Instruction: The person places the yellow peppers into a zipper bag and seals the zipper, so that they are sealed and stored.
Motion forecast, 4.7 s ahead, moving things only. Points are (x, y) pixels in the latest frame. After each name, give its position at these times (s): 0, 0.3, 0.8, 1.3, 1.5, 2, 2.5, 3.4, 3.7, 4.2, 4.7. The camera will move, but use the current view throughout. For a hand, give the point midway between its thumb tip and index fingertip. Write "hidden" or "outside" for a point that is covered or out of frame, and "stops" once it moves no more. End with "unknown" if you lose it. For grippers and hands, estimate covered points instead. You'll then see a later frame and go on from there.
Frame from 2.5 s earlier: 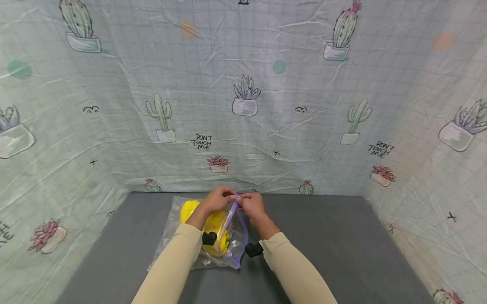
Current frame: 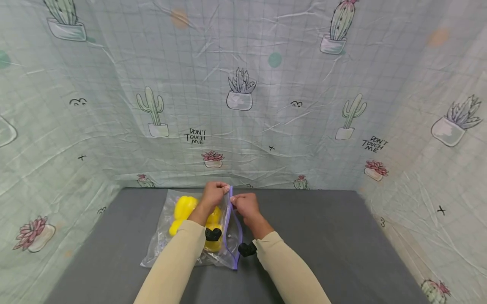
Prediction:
right hand: (229, 200) (229, 201) (229, 204) (229, 207) (228, 209) (229, 213) (229, 216) (230, 222) (230, 224) stops

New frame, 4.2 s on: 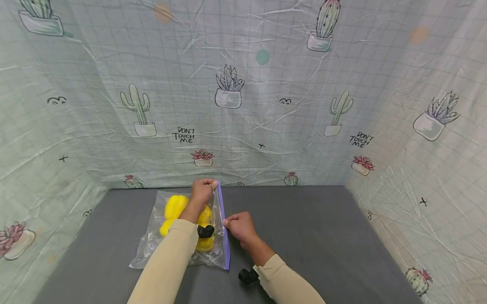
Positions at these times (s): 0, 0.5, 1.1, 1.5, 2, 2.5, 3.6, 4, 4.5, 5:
right hand: (222, 224) (222, 226) (222, 228) (222, 230) (224, 234) (225, 236) (222, 236) (224, 236) (226, 244) (230, 254)

